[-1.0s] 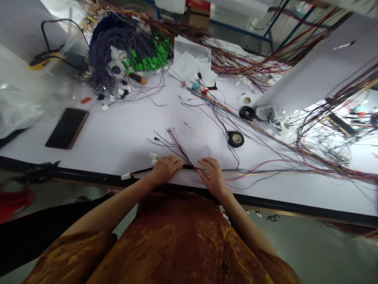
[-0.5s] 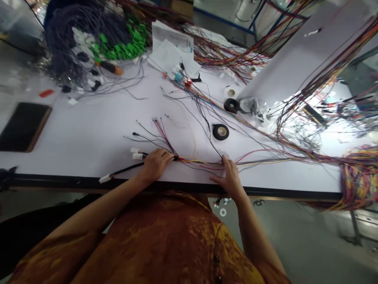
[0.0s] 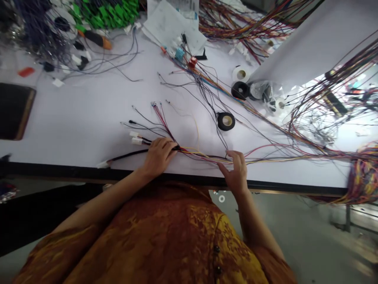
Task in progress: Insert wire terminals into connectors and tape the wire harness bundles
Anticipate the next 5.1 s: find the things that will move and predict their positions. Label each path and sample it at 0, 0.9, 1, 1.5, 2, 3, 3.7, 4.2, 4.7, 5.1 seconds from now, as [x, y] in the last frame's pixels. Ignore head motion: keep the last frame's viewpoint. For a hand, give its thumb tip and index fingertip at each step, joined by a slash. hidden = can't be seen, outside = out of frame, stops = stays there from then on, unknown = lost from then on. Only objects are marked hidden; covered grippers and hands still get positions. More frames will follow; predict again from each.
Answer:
black-taped wire harness with white connectors: [184, 151] [180, 150] [180, 150] [178, 151] [174, 151] [179, 150] stops
left hand: [177, 150]/[178, 145] [169, 151]/[174, 143] [167, 153]/[172, 142] [166, 155]/[172, 147] [166, 155]/[172, 146] [164, 155]/[172, 149] [218, 160]/[227, 159] [217, 166]/[215, 167] stops
right hand: [218, 161]/[223, 150] [196, 157]/[195, 156] [193, 153]/[192, 153] [173, 130]/[173, 128] [168, 137]/[168, 137] [182, 144]/[186, 131] [222, 143]/[220, 144] [215, 118]/[212, 120] [250, 99]/[247, 99] [248, 102]/[243, 102]

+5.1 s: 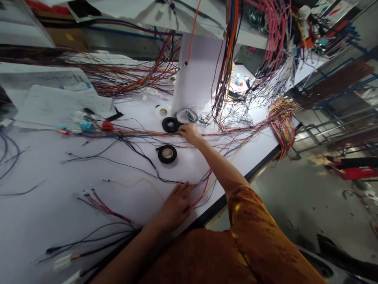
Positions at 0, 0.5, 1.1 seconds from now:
right hand: [181, 131]/[178, 132] [181, 128]/[179, 126] [165, 131]/[163, 131]

